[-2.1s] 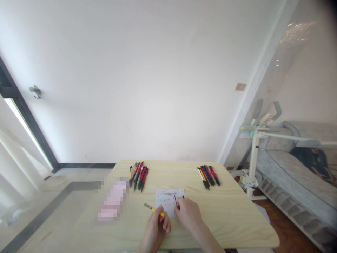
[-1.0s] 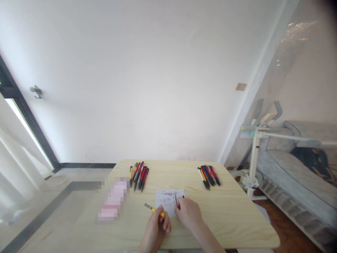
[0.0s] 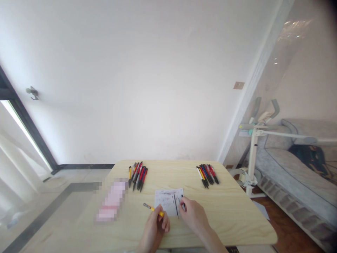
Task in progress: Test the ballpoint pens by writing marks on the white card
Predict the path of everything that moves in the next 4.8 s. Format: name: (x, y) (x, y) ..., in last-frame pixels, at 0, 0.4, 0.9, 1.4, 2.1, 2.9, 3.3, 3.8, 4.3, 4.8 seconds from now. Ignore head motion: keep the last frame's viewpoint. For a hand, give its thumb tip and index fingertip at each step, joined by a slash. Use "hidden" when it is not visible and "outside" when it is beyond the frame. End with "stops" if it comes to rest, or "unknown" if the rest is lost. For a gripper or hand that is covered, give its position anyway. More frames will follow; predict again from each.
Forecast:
yellow ballpoint pen barrel: (154, 209) (154, 210) (154, 209) (155, 210) (167, 204) (169, 203) (170, 204) (169, 205) (165, 206) (152, 197)
left hand: (161, 205)/(160, 219) (161, 205)/(161, 220) (162, 206)/(163, 218) (161, 206)/(165, 216) (164, 206)/(164, 201) (163, 206)/(159, 197) (164, 206)/(162, 199) (164, 206)/(160, 200) (162, 206)/(157, 202) (150, 197)/(144, 194)
right hand: (182, 204)/(182, 208) (179, 207)/(178, 211) (167, 216)/(166, 212) (167, 214)/(166, 217) (177, 211)/(177, 214) (180, 212)/(180, 214) (180, 212)/(179, 214) (178, 213)/(177, 216) (173, 213)/(172, 212) (174, 217)/(172, 218)

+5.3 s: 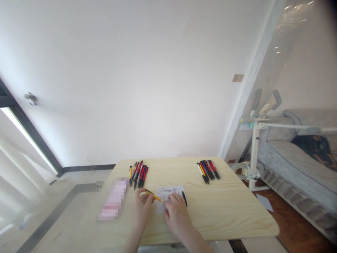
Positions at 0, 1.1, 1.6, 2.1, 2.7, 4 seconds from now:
yellow ballpoint pen barrel: (153, 195) (155, 197) (153, 197) (154, 200) (154, 201) (155, 203)
right hand: (168, 210)/(165, 209) (165, 204)/(164, 206) (170, 201)/(168, 201) (167, 208)/(163, 212) (166, 209)/(166, 213) (170, 203)/(167, 207)

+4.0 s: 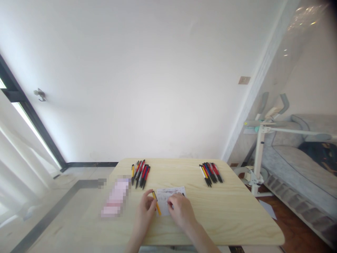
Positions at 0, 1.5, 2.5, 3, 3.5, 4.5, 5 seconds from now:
yellow ballpoint pen barrel: (156, 202) (157, 204) (158, 205) (161, 202) (160, 196) (163, 196) (163, 196)
left hand: (157, 199)/(154, 191) (156, 200)/(155, 192) (157, 200)/(155, 193) (161, 198)/(161, 191) (160, 198)/(161, 193) (163, 199)/(165, 197) (164, 199)/(165, 197)
right hand: (172, 204)/(169, 207) (171, 203)/(168, 205) (195, 204)/(195, 208) stops

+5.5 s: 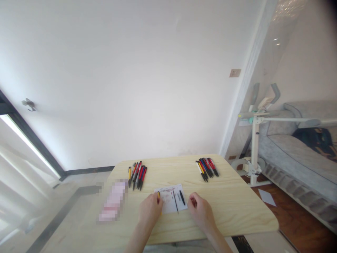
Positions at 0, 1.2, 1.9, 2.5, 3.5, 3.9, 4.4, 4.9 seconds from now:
left hand: (159, 198)/(159, 203) (159, 210)/(159, 198) (158, 210)/(160, 198) (160, 210)/(161, 196) (159, 211)/(160, 197) (155, 209)/(154, 213) (158, 206)/(155, 213) (158, 204)/(156, 210)

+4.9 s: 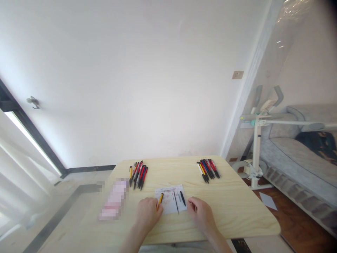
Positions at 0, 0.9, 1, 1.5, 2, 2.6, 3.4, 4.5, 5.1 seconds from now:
yellow ballpoint pen barrel: (161, 200) (159, 194) (160, 194) (161, 198) (159, 199) (159, 204) (160, 200) (152, 199) (149, 200)
left hand: (159, 204)/(157, 210) (159, 201)/(158, 207) (159, 199)/(158, 206) (161, 203)/(160, 209) (162, 203)/(158, 208) (155, 197)/(154, 207) (162, 196)/(158, 203) (152, 191)/(153, 203) (149, 193)/(151, 205)
right hand: (191, 203)/(190, 210) (190, 203)/(192, 215) (190, 203)/(192, 215) (190, 204)/(192, 214) (190, 204)/(191, 213) (191, 204)/(190, 208) (191, 203)/(191, 204) (182, 201)/(180, 203) (170, 202)/(167, 204)

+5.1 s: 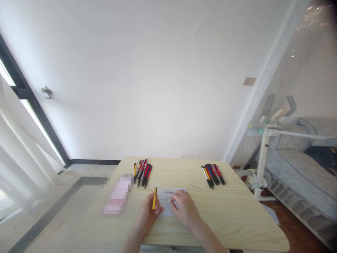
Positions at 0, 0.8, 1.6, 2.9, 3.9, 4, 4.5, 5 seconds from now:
yellow ballpoint pen barrel: (155, 199) (156, 203) (159, 202) (167, 203) (167, 204) (166, 203) (162, 200) (159, 199)
left hand: (155, 192)/(156, 204) (156, 195)/(159, 206) (157, 195)/(162, 202) (167, 200)/(169, 200) (167, 200)/(163, 191) (165, 200)/(162, 192) (161, 199)/(160, 195) (159, 200)/(158, 194)
right hand: (175, 203)/(172, 205) (171, 203)/(170, 206) (174, 203)/(171, 205) (181, 205)/(177, 207) (181, 206)/(178, 208) (181, 206)/(177, 207) (180, 206)/(176, 207) (178, 207)/(174, 207)

